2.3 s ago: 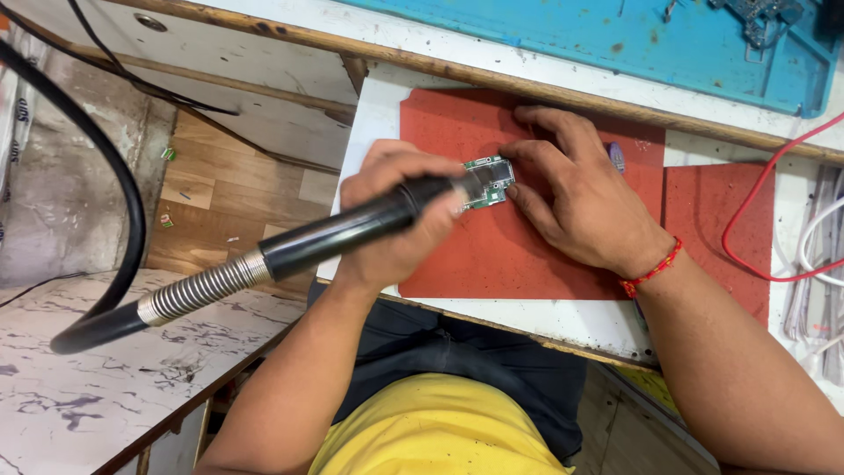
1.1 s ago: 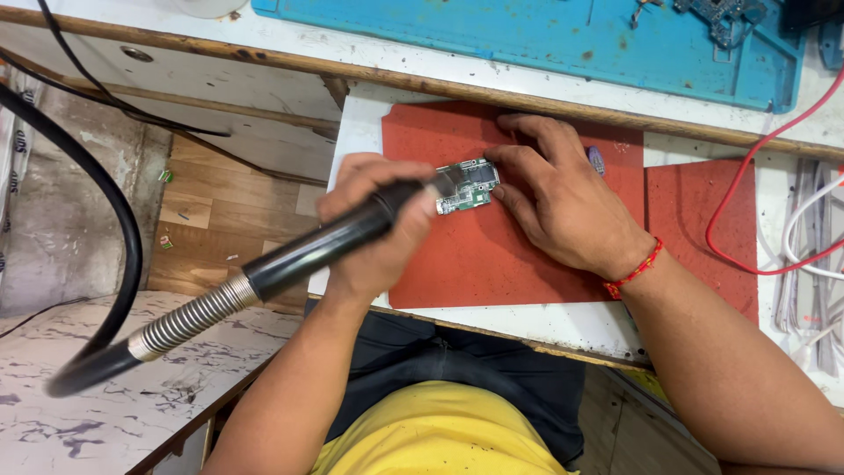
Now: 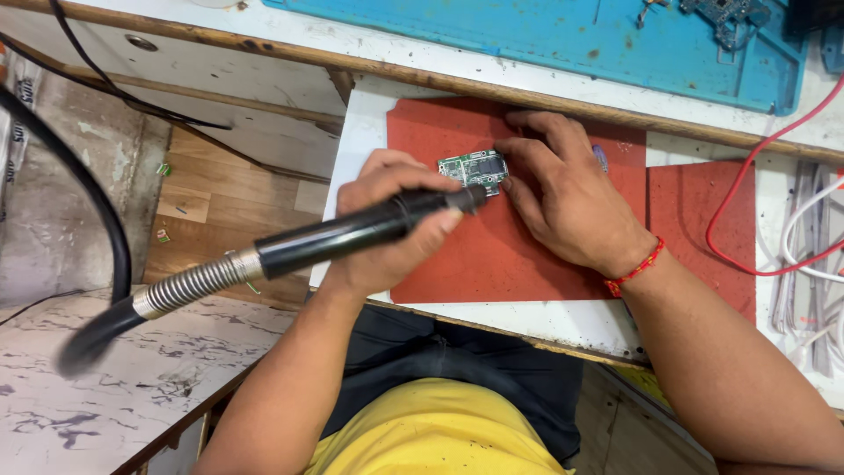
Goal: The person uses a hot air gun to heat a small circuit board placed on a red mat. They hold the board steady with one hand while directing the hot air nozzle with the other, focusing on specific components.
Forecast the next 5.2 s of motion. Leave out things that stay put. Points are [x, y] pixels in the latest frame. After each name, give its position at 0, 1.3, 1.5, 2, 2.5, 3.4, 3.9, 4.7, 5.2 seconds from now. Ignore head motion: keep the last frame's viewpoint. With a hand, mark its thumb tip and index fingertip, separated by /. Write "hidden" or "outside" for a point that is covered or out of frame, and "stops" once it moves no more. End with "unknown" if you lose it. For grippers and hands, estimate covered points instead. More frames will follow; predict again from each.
black hot air gun: [327, 239] [285, 223] [299, 228] [300, 226] [290, 215] [310, 226] [296, 220] [307, 230] [292, 239]
small green circuit board: [472, 175] [487, 183] [488, 177] [490, 180] [491, 180] [488, 182] [489, 180] [484, 179] [479, 179]
left hand: [456, 218]/[448, 189] [404, 169]/[396, 154] [417, 181]/[409, 165] [418, 176]/[409, 164] [407, 176]/[405, 162] [429, 186]/[422, 170] [406, 170]/[398, 158] [428, 205]/[425, 182] [416, 216]/[413, 193]
right hand: [508, 185]/[500, 143] [502, 209]/[486, 156] [504, 204]/[489, 150] [506, 207]/[488, 153] [505, 204]/[489, 152] [503, 205]/[489, 153] [502, 204]/[490, 151] [508, 203]/[487, 154] [500, 203]/[489, 150]

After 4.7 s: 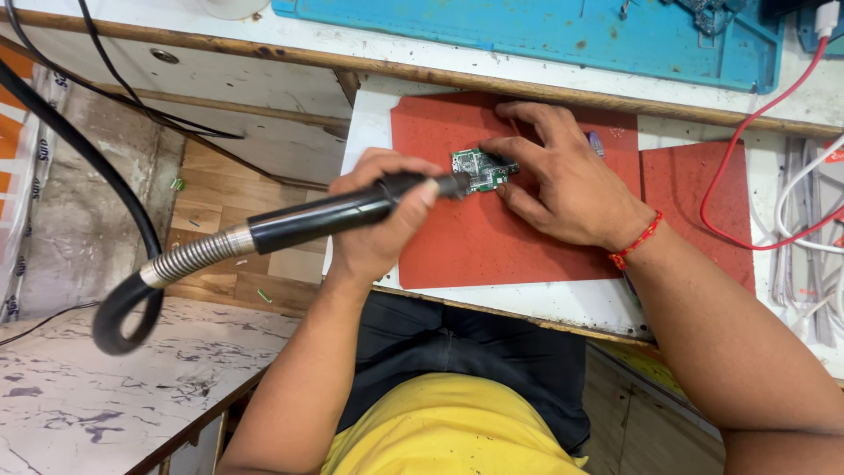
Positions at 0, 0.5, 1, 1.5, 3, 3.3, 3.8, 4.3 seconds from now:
black hot air gun: [319, 218] [306, 225] [324, 235] [326, 238] [305, 233] [289, 232] [301, 228] [319, 224]
left hand: [433, 191]/[429, 171] [422, 201]/[419, 181] [442, 210]/[432, 185] [438, 209]/[430, 184] [413, 181]/[407, 168] [394, 173]/[388, 160] [409, 171]/[397, 153] [443, 196]/[433, 175]

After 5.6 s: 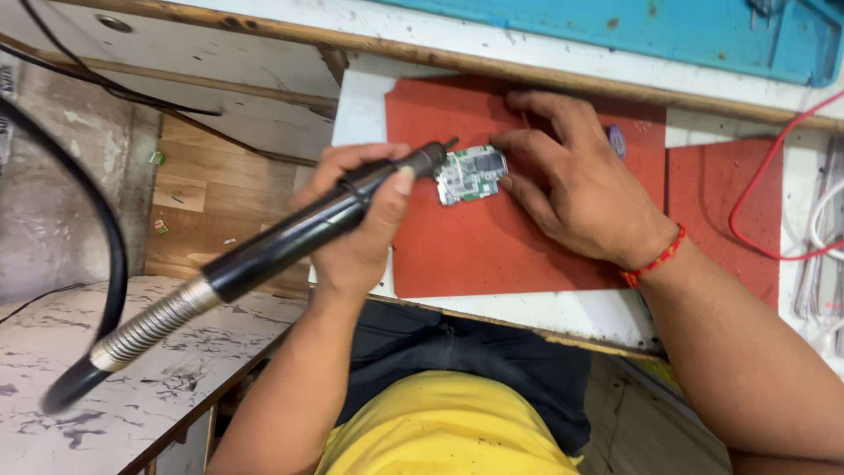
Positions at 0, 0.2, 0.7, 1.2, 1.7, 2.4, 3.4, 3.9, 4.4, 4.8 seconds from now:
black hot air gun: [282, 245] [307, 252] [294, 249] [293, 255] [310, 255] [303, 247] [314, 248] [319, 253] [316, 259] [294, 259]
small green circuit board: [471, 174] [470, 172] [474, 171] [471, 176] [470, 173] [471, 173] [469, 178] [466, 175] [472, 166] [481, 159]
left hand: [407, 175]/[392, 151] [437, 196]/[418, 168] [425, 190]/[411, 166] [420, 188]/[406, 165] [448, 208]/[433, 183] [428, 184]/[412, 159] [444, 204]/[430, 171] [452, 213]/[439, 180] [450, 224]/[441, 193] [422, 200]/[406, 171]
right hand: [507, 183]/[500, 140] [504, 181]/[495, 139] [507, 180]/[500, 137] [506, 181]/[497, 139] [505, 181]/[495, 139] [504, 181]/[495, 137] [503, 186]/[494, 141] [502, 183]/[494, 141] [508, 178]/[501, 135] [515, 171]/[505, 120]

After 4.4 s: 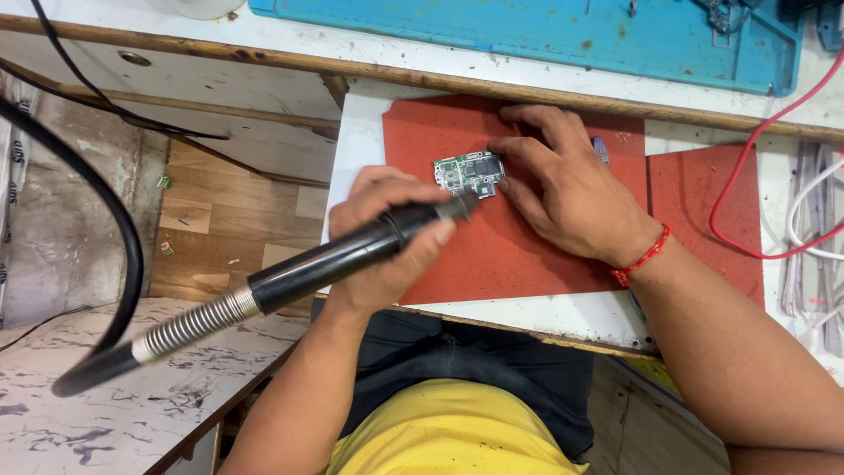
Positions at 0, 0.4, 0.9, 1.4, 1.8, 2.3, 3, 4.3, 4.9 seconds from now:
black hot air gun: [324, 264] [305, 265] [318, 263] [307, 266] [303, 261] [304, 267] [314, 270] [296, 263] [319, 268]
left hand: [450, 229]/[440, 200] [423, 207]/[408, 180] [444, 225]/[434, 194] [428, 227]/[417, 197] [421, 207]/[401, 184] [413, 202]/[397, 182] [435, 231]/[423, 203] [400, 196]/[384, 179] [420, 219]/[408, 196]
right hand: [504, 186]/[496, 146] [510, 179]/[499, 132] [497, 203]/[484, 149] stops

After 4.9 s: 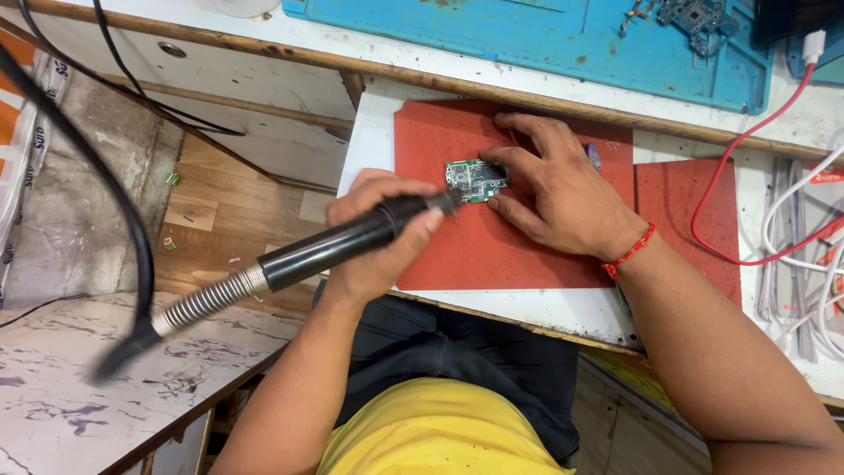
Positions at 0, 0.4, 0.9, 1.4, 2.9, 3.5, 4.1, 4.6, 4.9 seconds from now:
black hot air gun: [328, 247] [302, 242] [295, 242] [303, 242] [324, 241] [332, 249] [320, 247] [312, 250] [329, 252]
left hand: [427, 206]/[416, 186] [407, 185]/[396, 172] [398, 184]/[383, 168] [411, 189]/[398, 173] [435, 207]/[423, 181] [439, 201]/[422, 175] [434, 202]/[419, 179] [425, 203]/[409, 175] [442, 213]/[425, 190]
right hand: [499, 202]/[487, 154] [495, 201]/[487, 149] [496, 198]/[491, 147] [498, 198]/[494, 147] [495, 199]/[486, 158] [500, 190]/[497, 151] [502, 188]/[498, 139] [499, 194]/[492, 143] [499, 197]/[491, 148]

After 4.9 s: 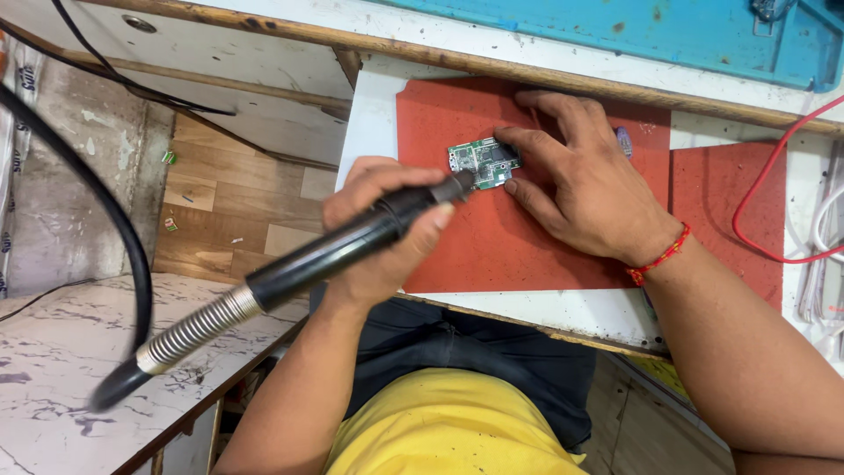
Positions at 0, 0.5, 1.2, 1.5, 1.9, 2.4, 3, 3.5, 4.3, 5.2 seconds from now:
black hot air gun: [323, 256] [312, 249] [295, 244] [311, 248] [292, 238] [291, 240] [321, 248] [296, 237] [306, 239] [296, 237]
left hand: [447, 211]/[428, 185] [436, 202]/[423, 176] [424, 188]/[408, 167] [439, 209]/[426, 178] [405, 174]/[392, 155] [396, 171]/[383, 152] [434, 205]/[425, 178] [413, 186]/[402, 169] [428, 191]/[412, 169] [411, 178]/[397, 161]

